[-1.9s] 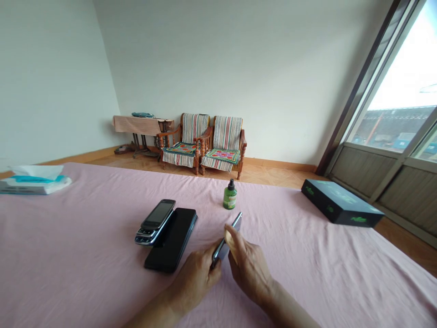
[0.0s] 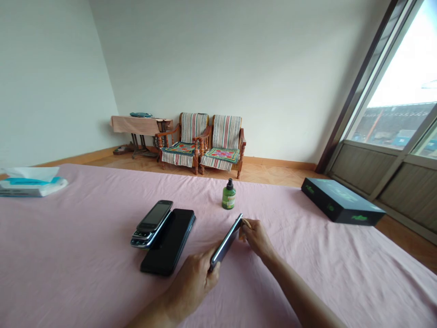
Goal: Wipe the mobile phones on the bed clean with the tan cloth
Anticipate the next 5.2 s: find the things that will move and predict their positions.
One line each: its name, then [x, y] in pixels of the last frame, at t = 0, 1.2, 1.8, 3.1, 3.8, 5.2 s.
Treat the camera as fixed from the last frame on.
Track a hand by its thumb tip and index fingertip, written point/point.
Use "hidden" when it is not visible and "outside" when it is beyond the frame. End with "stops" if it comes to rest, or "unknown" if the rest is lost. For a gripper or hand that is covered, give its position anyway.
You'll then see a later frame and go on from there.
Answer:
tan cloth: [244, 225] [247, 231] [248, 224] [240, 239] [242, 226] [234, 264]
left hand: [219, 263]/[230, 251] [217, 259]/[227, 237] [225, 270]/[233, 265] [223, 269]/[236, 251] [222, 265]/[231, 262] [223, 266]/[227, 273]
right hand: [243, 227]/[240, 234] [245, 219]/[248, 229] [248, 218]/[240, 212] [241, 244]/[235, 226] [248, 232]/[237, 217] [236, 263]/[223, 241]

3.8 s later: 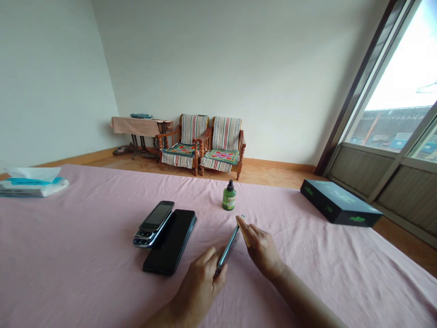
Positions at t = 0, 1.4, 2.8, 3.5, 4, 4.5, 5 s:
teal-backed smartphone: [230, 244] [232, 242] [227, 246] [223, 246] [225, 247] [233, 257] [229, 261]
tan cloth: [242, 227] [234, 263] [233, 269] [241, 260] [234, 270] [260, 234] [241, 245]
left hand: [223, 265]/[232, 262] [224, 266]/[227, 273] [219, 254]/[228, 248] [220, 253]/[226, 248] [218, 255]/[227, 252] [216, 278]/[234, 271] [213, 275]/[222, 269]
right hand: [248, 232]/[237, 218] [236, 262]/[224, 241] [235, 267]/[234, 240] [239, 263]/[237, 237] [235, 269]/[232, 242] [264, 230]/[260, 221] [244, 244]/[233, 236]

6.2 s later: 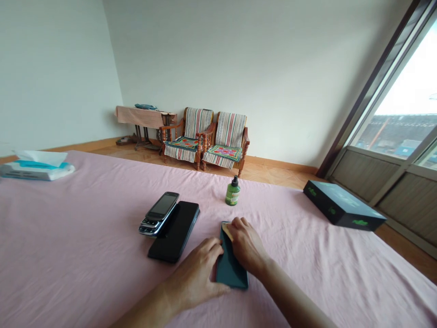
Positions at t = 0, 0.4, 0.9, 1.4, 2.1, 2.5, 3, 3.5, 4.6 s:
tan cloth: [227, 231] [227, 231] [227, 230] [226, 227] [226, 239] [225, 230] [225, 230] [227, 257] [237, 239]
left hand: [228, 296]/[231, 259] [227, 296]/[230, 259] [228, 295]/[230, 258] [228, 296]/[230, 260] [228, 295]/[232, 256] [229, 296]/[231, 259] [229, 296]/[230, 259] [223, 289]/[224, 244] [225, 295]/[228, 244]
right hand: [231, 233]/[228, 238] [232, 233]/[226, 236] [231, 230]/[226, 235] [228, 225]/[221, 228] [225, 237]/[220, 240] [226, 229]/[220, 232] [229, 231]/[223, 235] [225, 253]/[222, 260] [236, 239]/[229, 240]

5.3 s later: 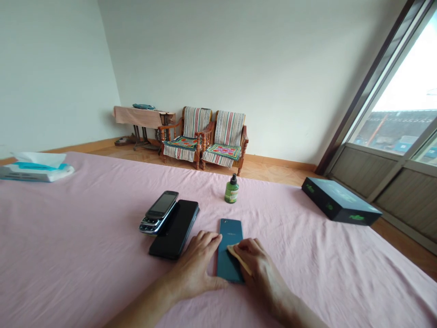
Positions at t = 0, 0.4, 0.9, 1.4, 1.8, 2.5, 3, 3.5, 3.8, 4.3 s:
teal-backed smartphone: [230, 249] [231, 249] [233, 251] [234, 247] [235, 250] [229, 240] [227, 238] [225, 240] [227, 236] [219, 233]
tan cloth: [238, 258] [239, 241] [229, 233] [229, 267] [253, 257] [244, 243] [236, 210] [232, 239] [232, 260] [272, 268]
left hand: [225, 289]/[226, 240] [225, 290]/[227, 240] [224, 285]/[227, 240] [221, 280]/[225, 233] [230, 287]/[231, 241] [225, 261]/[232, 239] [223, 257]/[231, 242] [225, 260]/[233, 241] [226, 265]/[235, 253] [219, 243]/[217, 243]
right hand: [238, 257]/[226, 251] [239, 241]/[233, 246] [229, 234]/[225, 238] [228, 267]/[222, 272] [251, 254]/[249, 276] [246, 231]/[240, 245] [234, 208]/[228, 208] [231, 242]/[219, 236] [232, 268]/[217, 258] [271, 259]/[259, 258]

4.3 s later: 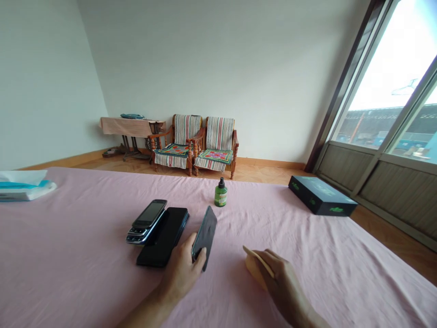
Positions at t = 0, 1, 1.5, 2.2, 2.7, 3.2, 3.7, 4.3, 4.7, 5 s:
teal-backed smartphone: [205, 237] [275, 226] [270, 218] [264, 217] [263, 218] [267, 220] stops
tan cloth: [257, 265] [301, 245] [292, 246] [285, 249] [282, 249] [279, 250] [273, 256] stops
black smartphone: [164, 235] [164, 235] [164, 235] [164, 235] [164, 235] [164, 235] [168, 235] [167, 238] [168, 236] [204, 250]
left hand: [207, 247]/[206, 247] [276, 228]/[276, 229] [273, 220]/[272, 219] [266, 225]/[262, 222] [264, 231]/[260, 225] [246, 249]/[251, 236] [169, 257]/[158, 239] [161, 258]/[163, 240] [155, 257]/[167, 237] [202, 262]/[208, 248]
right hand: [256, 257]/[246, 258] [308, 244]/[299, 243] [299, 244]/[289, 238] [291, 245]/[281, 239] [286, 245]/[278, 242] [282, 247]/[274, 243] [274, 251]/[269, 245] stops

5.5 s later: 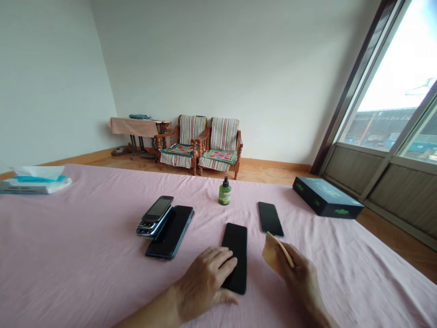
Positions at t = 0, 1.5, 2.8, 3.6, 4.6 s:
tan cloth: [275, 252] [231, 230] [231, 239] [233, 249] [230, 249]
black smartphone: [234, 256] [235, 260] [235, 259] [234, 246] [234, 246]
green spray bottle: [225, 193] [225, 193] [225, 193] [224, 193] [229, 184]
left hand: [241, 312]/[240, 263] [228, 296]/[234, 268] [226, 293]/[233, 274] [223, 192]/[220, 189] [228, 182]/[225, 178]
right hand: [278, 247]/[271, 243] [233, 232]/[226, 235] [232, 242]/[227, 247] [237, 254]/[231, 256] [234, 253]/[229, 254]

